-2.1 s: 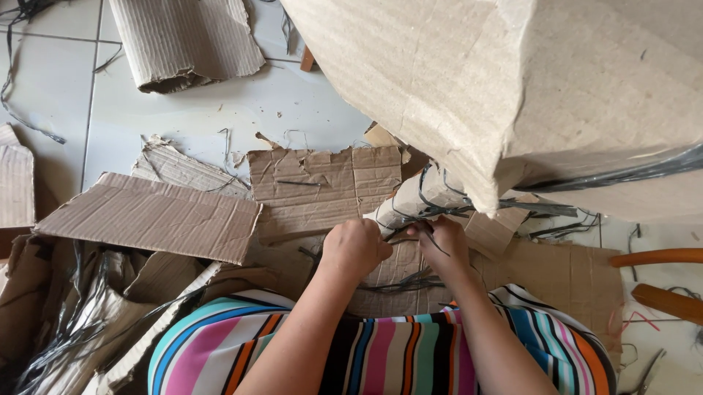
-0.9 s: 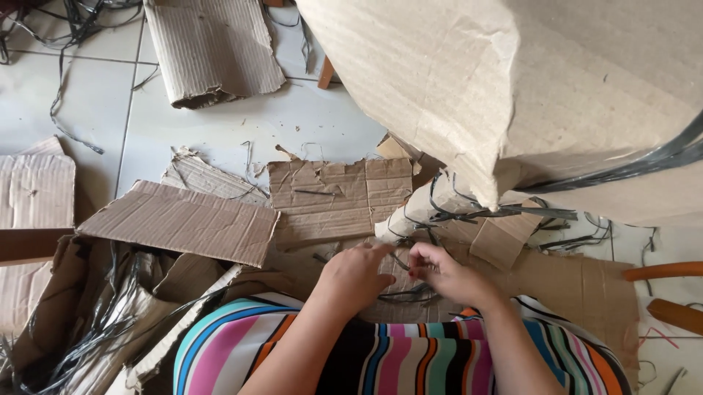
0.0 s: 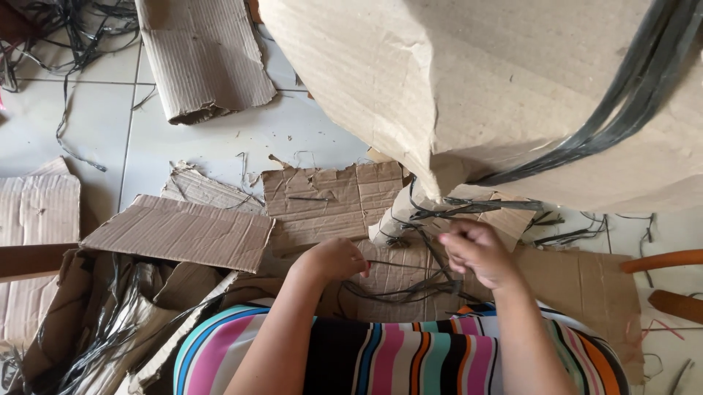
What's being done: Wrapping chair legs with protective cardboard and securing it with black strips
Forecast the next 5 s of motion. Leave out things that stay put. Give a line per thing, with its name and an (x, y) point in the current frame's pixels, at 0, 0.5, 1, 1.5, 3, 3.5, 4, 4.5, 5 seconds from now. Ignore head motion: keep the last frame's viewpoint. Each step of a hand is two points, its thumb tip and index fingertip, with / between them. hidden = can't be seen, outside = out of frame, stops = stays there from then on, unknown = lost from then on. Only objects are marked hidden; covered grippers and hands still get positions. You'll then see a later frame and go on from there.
wooden chair wrapped in cardboard: (483, 93) (483, 93) (483, 93) (483, 93) outside outside outside outside (561, 10)
short black strip: (395, 264) (410, 269) (426, 274) stops
left hand: (366, 265)/(366, 273) (365, 267)/(356, 256) (381, 272)/(383, 271) (364, 255)/(366, 246) (384, 209)/(382, 193) (394, 214)/(382, 197) (443, 233)/(420, 213) (452, 229)/(436, 221) (456, 229)/(446, 218)
right hand: (445, 239)/(453, 245) (412, 265)/(417, 264) (431, 240)/(431, 234) (437, 236)/(443, 226) (378, 200)/(389, 209) (378, 188)/(396, 178) (412, 205)/(436, 227) (432, 211)/(450, 221) (440, 216)/(457, 220)

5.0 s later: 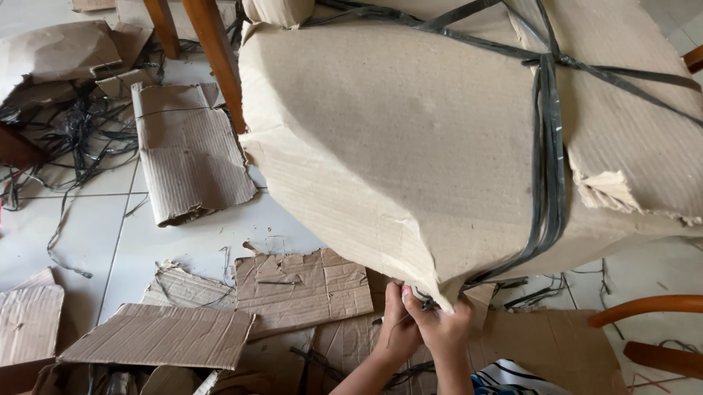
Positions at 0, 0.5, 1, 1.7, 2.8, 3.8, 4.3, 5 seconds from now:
wooden chair wrapped in cardboard: (461, 132) (462, 141) (472, 117) (457, 100) (421, 104) (398, 101) (396, 106) (434, 101)
left hand: (424, 301)/(414, 292) (433, 312)/(424, 288) (298, 228)/(298, 207) (248, 170)/(319, 162) (281, 197)/(322, 173) (311, 234)/(325, 209) (343, 244)/(349, 220) (260, 270)/(255, 244)
right hand: (405, 292)/(422, 294) (405, 303)/(422, 299) (507, 334)/(515, 325) (398, 225)/(428, 186) (474, 222)/(442, 210) (554, 205)/(498, 184) (584, 193)/(528, 179) (275, 268)/(302, 245)

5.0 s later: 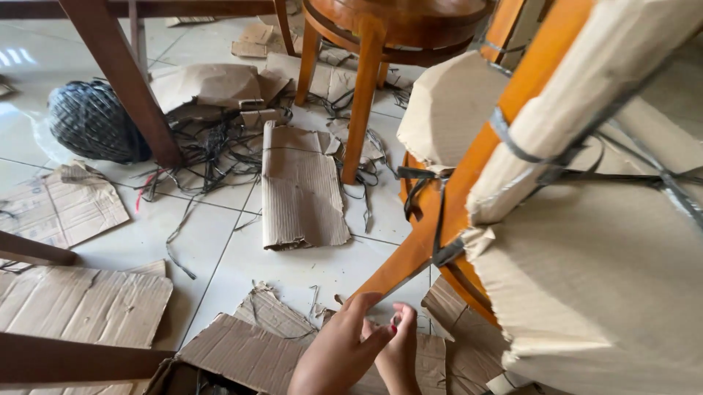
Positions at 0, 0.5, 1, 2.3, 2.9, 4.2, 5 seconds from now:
wooden chair wrapped in cardboard: (560, 208) (538, 213) (567, 217) (604, 274) (637, 249) (543, 221) (550, 280)
left hand: (390, 328)/(378, 299) (355, 329)/(357, 307) (361, 328)/(356, 306) (444, 299)/(461, 289) (545, 356)/(504, 290) (583, 394)/(512, 351) outside
right hand: (366, 322)/(393, 306) (363, 291)/(366, 291) (380, 310)/(385, 307) outside outside/(678, 392) (614, 388)/(697, 363) outside

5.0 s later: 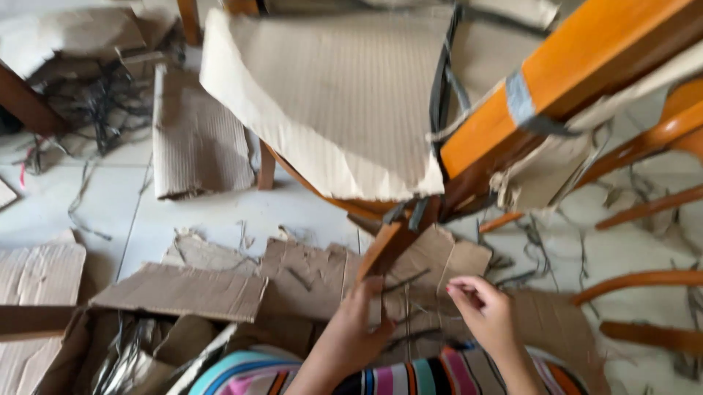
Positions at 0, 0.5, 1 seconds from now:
right hand: (452, 290)/(453, 284) (401, 318)/(398, 315) (360, 356)/(362, 350)

